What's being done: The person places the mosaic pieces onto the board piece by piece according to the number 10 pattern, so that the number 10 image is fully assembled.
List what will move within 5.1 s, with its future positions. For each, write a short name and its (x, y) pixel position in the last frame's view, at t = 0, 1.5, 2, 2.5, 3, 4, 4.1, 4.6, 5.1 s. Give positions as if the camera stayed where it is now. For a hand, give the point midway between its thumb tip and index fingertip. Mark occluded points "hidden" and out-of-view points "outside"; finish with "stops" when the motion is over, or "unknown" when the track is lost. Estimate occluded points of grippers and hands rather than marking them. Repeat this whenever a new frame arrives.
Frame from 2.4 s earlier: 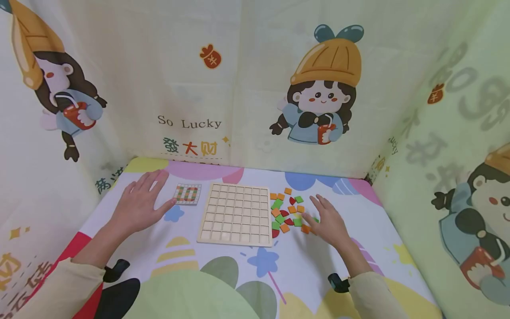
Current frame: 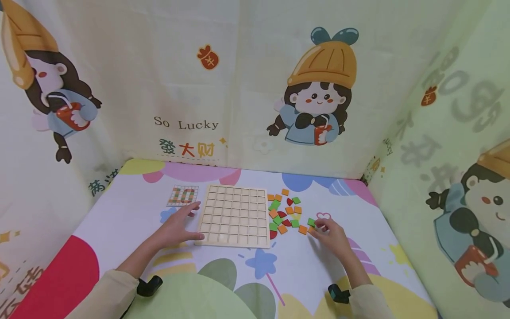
orange square tile: (311, 230) (311, 232) (307, 228) (304, 228) (299, 225) (275, 220) (274, 219) (268, 218) (258, 220)
right hand: (314, 231) (313, 236) (309, 232) (306, 231) (298, 228) (276, 223) (275, 223) (267, 222) (257, 223)

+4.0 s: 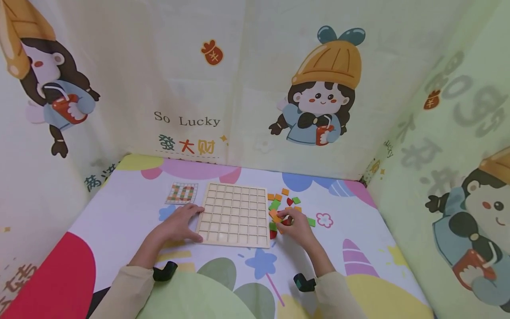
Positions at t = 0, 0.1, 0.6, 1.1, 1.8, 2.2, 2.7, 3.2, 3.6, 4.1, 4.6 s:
orange square tile: (277, 220) (275, 220) (269, 218) (259, 220) (245, 218) (234, 221) (226, 221) (222, 219) (219, 217) (215, 218) (215, 217)
right hand: (277, 223) (275, 223) (268, 222) (258, 222) (244, 221) (232, 224) (224, 224) (220, 222) (217, 220) stops

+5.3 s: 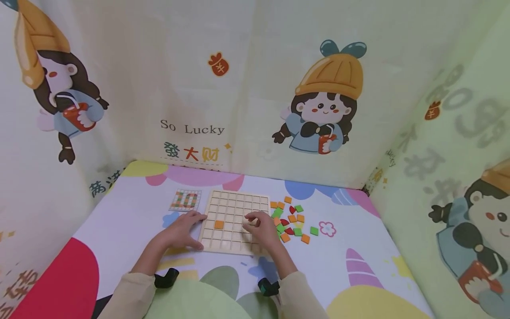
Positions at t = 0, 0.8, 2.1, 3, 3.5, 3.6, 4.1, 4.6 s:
orange square tile: (277, 222) (276, 220) (275, 222) (257, 220) (233, 227) (231, 228) (230, 227) (222, 226)
right hand: (243, 224) (274, 221) (274, 222) (253, 222) (233, 227) (231, 229) (228, 231) (221, 228)

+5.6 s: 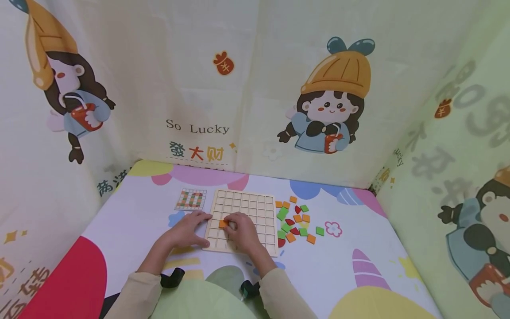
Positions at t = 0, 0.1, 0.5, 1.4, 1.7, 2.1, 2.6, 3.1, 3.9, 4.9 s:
orange square tile: (223, 223) (223, 223) (222, 224) (222, 223) (216, 231) stops
right hand: (222, 226) (222, 225) (220, 225) (221, 224) (214, 232) (211, 236) (210, 235) (221, 224) (227, 226) (259, 225)

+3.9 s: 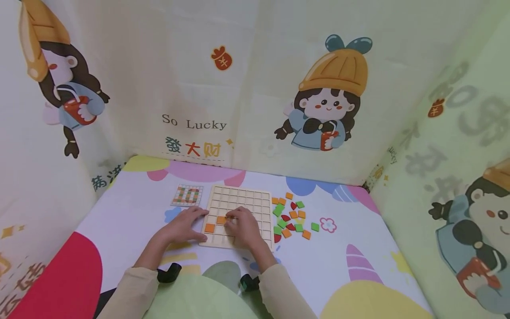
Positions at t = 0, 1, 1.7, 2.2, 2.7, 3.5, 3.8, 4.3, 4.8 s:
orange square tile: (287, 233) hidden hidden (287, 234) (287, 234) (262, 228) (249, 227) (234, 228) (229, 231)
right hand: (224, 222) (256, 221) (274, 228) (283, 233) (285, 236) (261, 230) (246, 228) (231, 231) (226, 233)

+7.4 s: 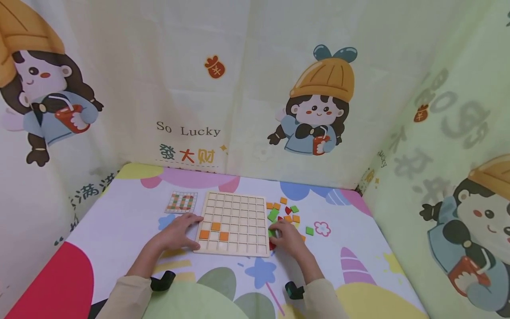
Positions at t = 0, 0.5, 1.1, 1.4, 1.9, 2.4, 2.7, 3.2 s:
green square tile: (272, 234) (272, 234) (267, 230) (259, 230) (244, 229) (231, 231) (223, 233) (216, 235)
right hand: (267, 236) (270, 237) (265, 231) (257, 232) (241, 232) (227, 234) (218, 236) (212, 238)

